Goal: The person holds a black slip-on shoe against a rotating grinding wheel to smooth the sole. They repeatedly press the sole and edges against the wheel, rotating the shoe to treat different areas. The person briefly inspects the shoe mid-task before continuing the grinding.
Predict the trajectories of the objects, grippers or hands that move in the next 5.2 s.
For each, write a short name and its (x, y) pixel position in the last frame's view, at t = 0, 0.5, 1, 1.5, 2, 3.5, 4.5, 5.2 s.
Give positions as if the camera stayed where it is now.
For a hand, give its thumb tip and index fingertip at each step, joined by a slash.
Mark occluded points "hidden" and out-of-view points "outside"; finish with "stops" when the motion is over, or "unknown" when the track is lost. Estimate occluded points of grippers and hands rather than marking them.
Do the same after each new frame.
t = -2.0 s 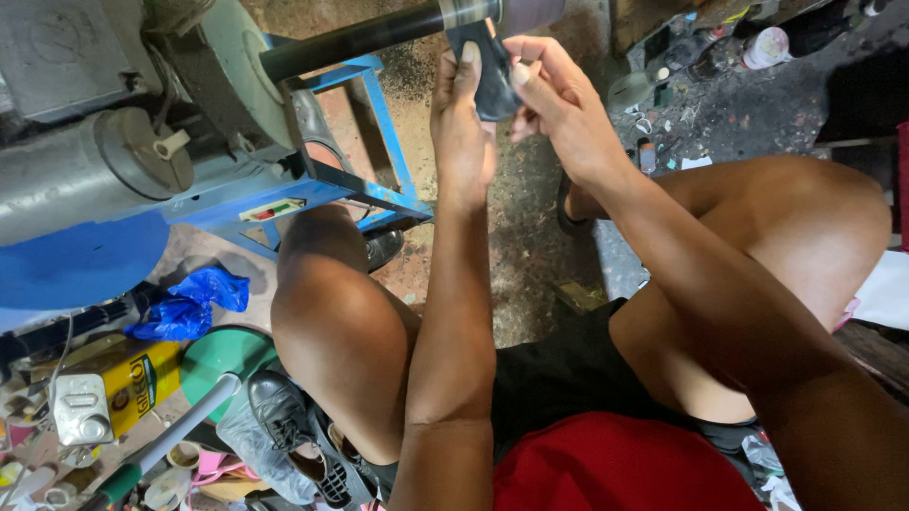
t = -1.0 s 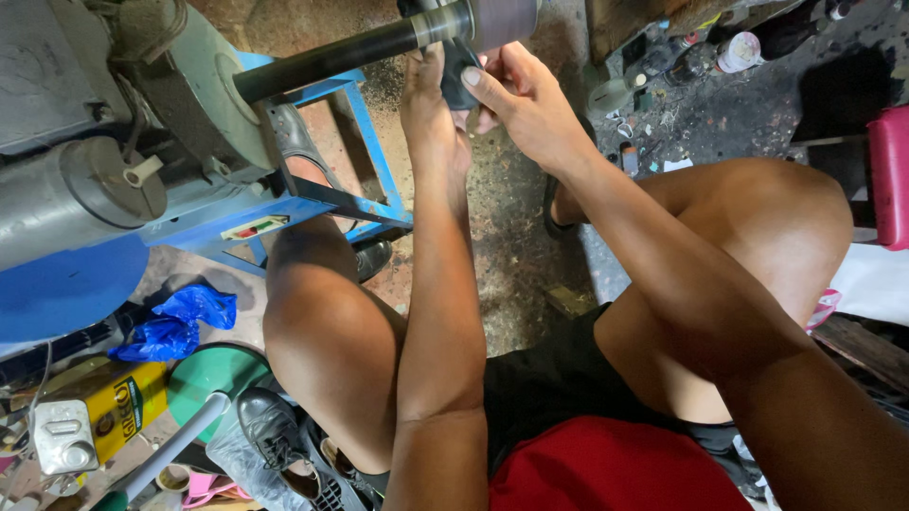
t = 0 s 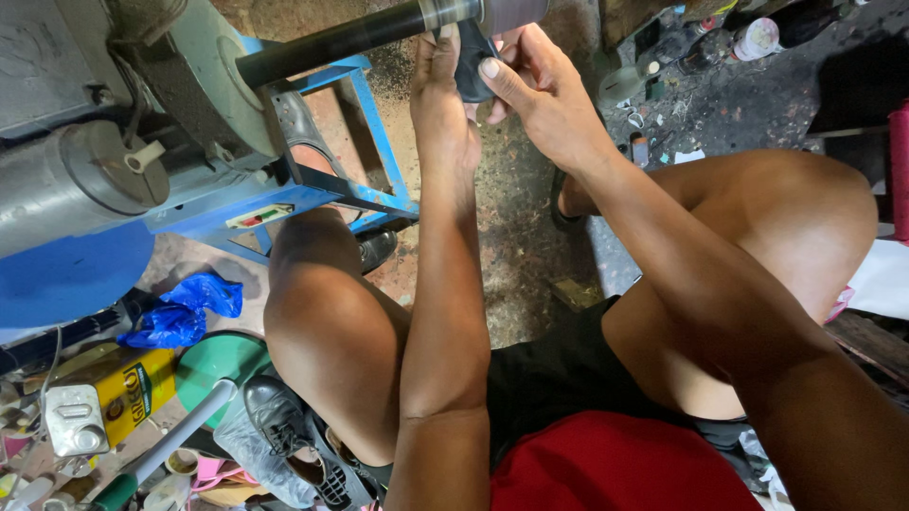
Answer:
black slip-on shoe: (474, 57) (475, 63) (475, 66) (469, 56) (472, 57) (503, 86) (583, 104) (656, 80)
left hand: (443, 33)/(457, 27) (444, 39)/(463, 34) (446, 51)/(467, 47) (438, 35)/(457, 25) (437, 31)/(457, 25) (480, 119)/(499, 108) (493, 132)/(537, 142) (611, 166)/(601, 140)
right hand: (485, 68)/(482, 48) (488, 74)/(485, 54) (489, 84)/(484, 53) (481, 61)/(483, 54) (485, 61)/(488, 49) (517, 139)/(532, 131) (580, 192)/(580, 177) (660, 168)/(640, 166)

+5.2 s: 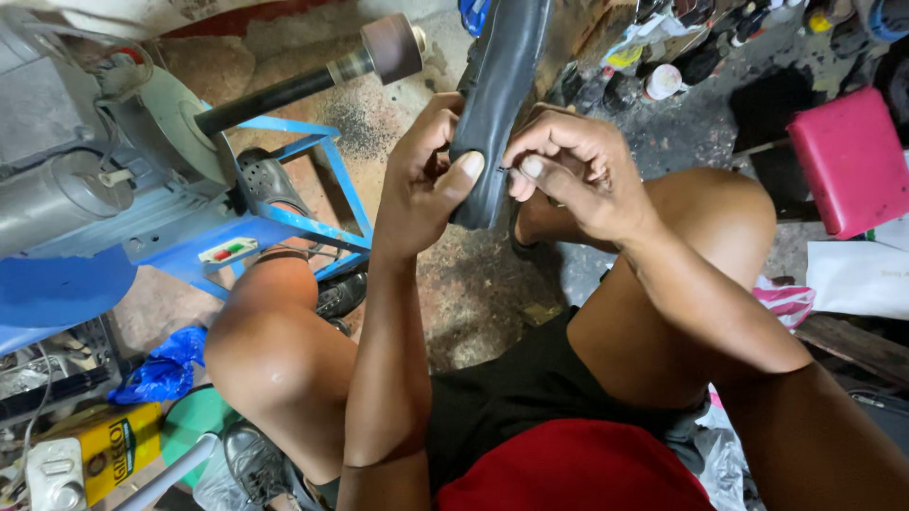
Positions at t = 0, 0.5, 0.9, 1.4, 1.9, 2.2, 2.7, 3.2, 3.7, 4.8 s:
black slip-on shoe: (503, 97) (508, 96) (484, 93) (484, 94) (513, 120) (493, 170) (519, 158) (462, 158) (452, 192) (454, 228)
left hand: (477, 160)/(478, 147) (492, 169)/(478, 154) (474, 151)/(484, 145) (473, 143)/(484, 111) (446, 133)/(481, 137) (461, 144)/(487, 152) (435, 120)/(521, 169) (419, 128)/(463, 121) (440, 152)/(441, 181) (470, 186)/(459, 207)
right hand: (529, 163)/(513, 164) (526, 156)/(524, 167) (542, 142)/(542, 164) (512, 155)/(528, 162) (505, 219)/(486, 142) (498, 211)/(490, 138) (523, 110)/(535, 119) (538, 77)/(540, 111) (646, 84)/(639, 76) (646, 214)/(639, 217)

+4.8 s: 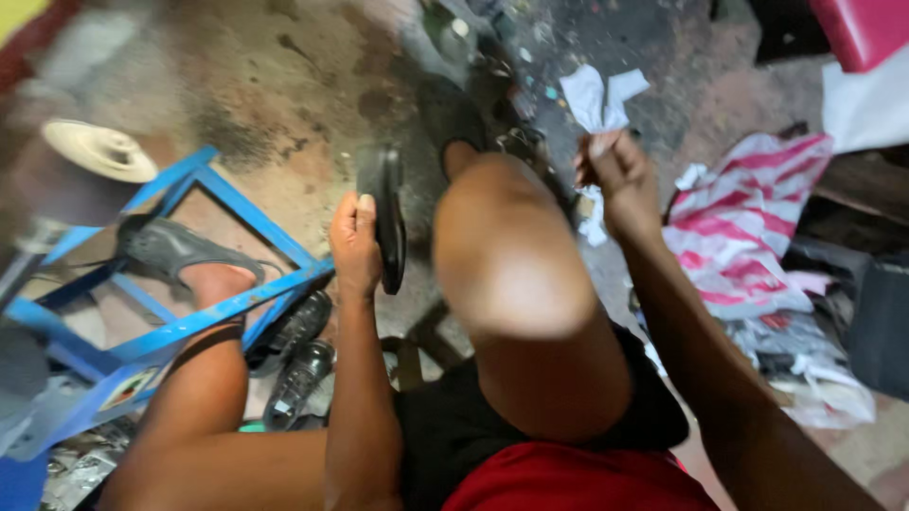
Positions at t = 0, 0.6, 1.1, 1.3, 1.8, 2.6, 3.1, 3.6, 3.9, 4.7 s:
black slip-on shoe: (385, 220) (397, 130) (340, 194) (422, 184) stops
black slip-on shoe: hidden hidden hidden hidden hidden (598, 266) (575, 264) (759, 219) (621, 342) (390, 284)
left hand: (367, 194)/(368, 219) (375, 181)/(377, 187) (355, 177)/(340, 201) (380, 199)/(370, 195) (352, 276)/(361, 287) (406, 276)/(403, 286) (405, 262)/(403, 267) (344, 225)/(348, 214) (375, 414)/(380, 251) (285, 247)/(284, 228)
right hand: (592, 146)/(586, 150) (442, 159)/(417, 24) (563, 196)/(569, 172) (598, 291)/(602, 276) (617, 269)/(621, 263) (617, 277)/(614, 280) (594, 289)/(598, 282) (760, 218)/(719, 222) (599, 357)/(574, 374) (335, 274)/(301, 219)

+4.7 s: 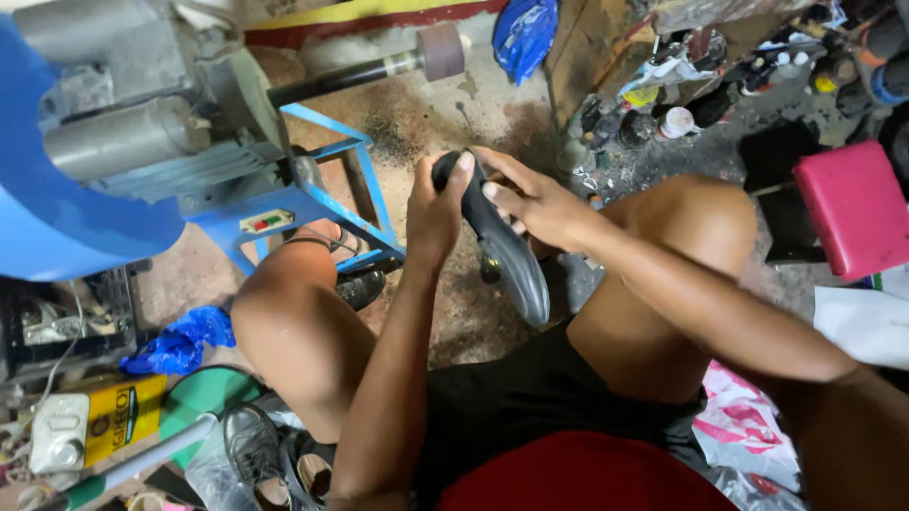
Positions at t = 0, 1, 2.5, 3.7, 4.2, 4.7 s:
black slip-on shoe: (497, 238) (470, 174) (484, 160) (483, 168) (480, 172) (472, 164)
left hand: (464, 163)/(456, 162) (425, 122)/(426, 108) (423, 90)/(416, 82) (424, 99)/(419, 84) (429, 105)/(429, 87) (420, 104)/(423, 90)
right hand: (489, 192)/(477, 157) (450, 131)/(432, 108) (459, 108)/(453, 127) (461, 114)/(465, 131) (461, 117)/(458, 125) (451, 108)/(464, 130)

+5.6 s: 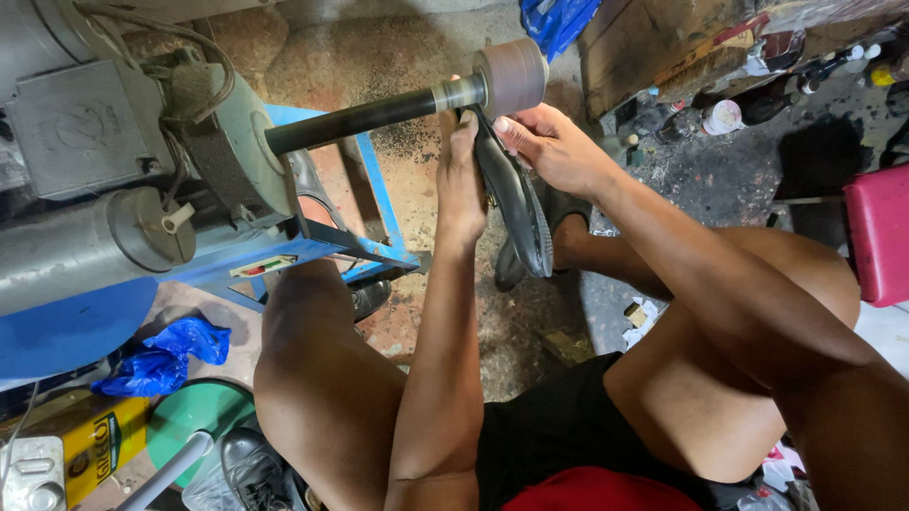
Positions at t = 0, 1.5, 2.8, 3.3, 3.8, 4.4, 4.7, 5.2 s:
left hand: (463, 112)/(464, 89) (469, 135)/(466, 105) (491, 126)/(470, 82) (466, 122)/(479, 107) (470, 130)/(459, 96) (455, 117)/(478, 102) (452, 107)/(448, 78) (452, 122)/(449, 92)
right hand: (497, 124)/(508, 152) (502, 149)/(491, 141) (494, 124)/(513, 157) (497, 133)/(491, 140) (500, 139)/(500, 146) (489, 124)/(508, 156) (491, 118)/(497, 148) (493, 122)/(504, 154)

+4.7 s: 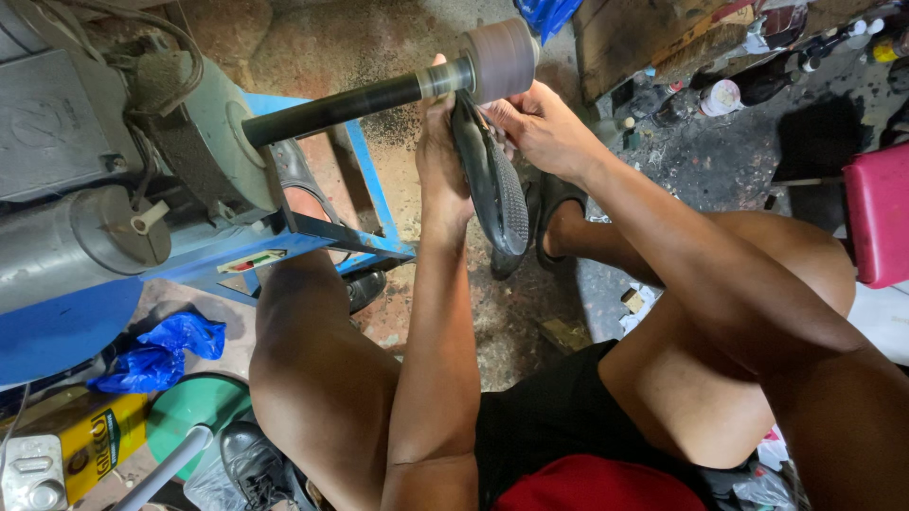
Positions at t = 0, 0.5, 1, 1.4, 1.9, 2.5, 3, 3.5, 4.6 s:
black slip-on shoe: (493, 176) (499, 182) (502, 191) (506, 197) (506, 197) (495, 178) (497, 174) (503, 184) (508, 200)
left hand: (441, 92)/(436, 61) (442, 109)/(438, 76) (454, 111)/(470, 100) (458, 117)/(455, 84) (460, 119)/(466, 90) (490, 130)/(452, 80) (469, 102)/(442, 57) (447, 109)/(449, 82) (466, 133)/(443, 84)
right hand: (482, 104)/(489, 134) (484, 107)/(496, 140) (488, 118)/(485, 130) (492, 125)/(483, 122) (491, 131)/(480, 127) (481, 108)/(493, 140) (483, 105)/(483, 130) (487, 110)/(492, 133) (502, 128)/(477, 111)

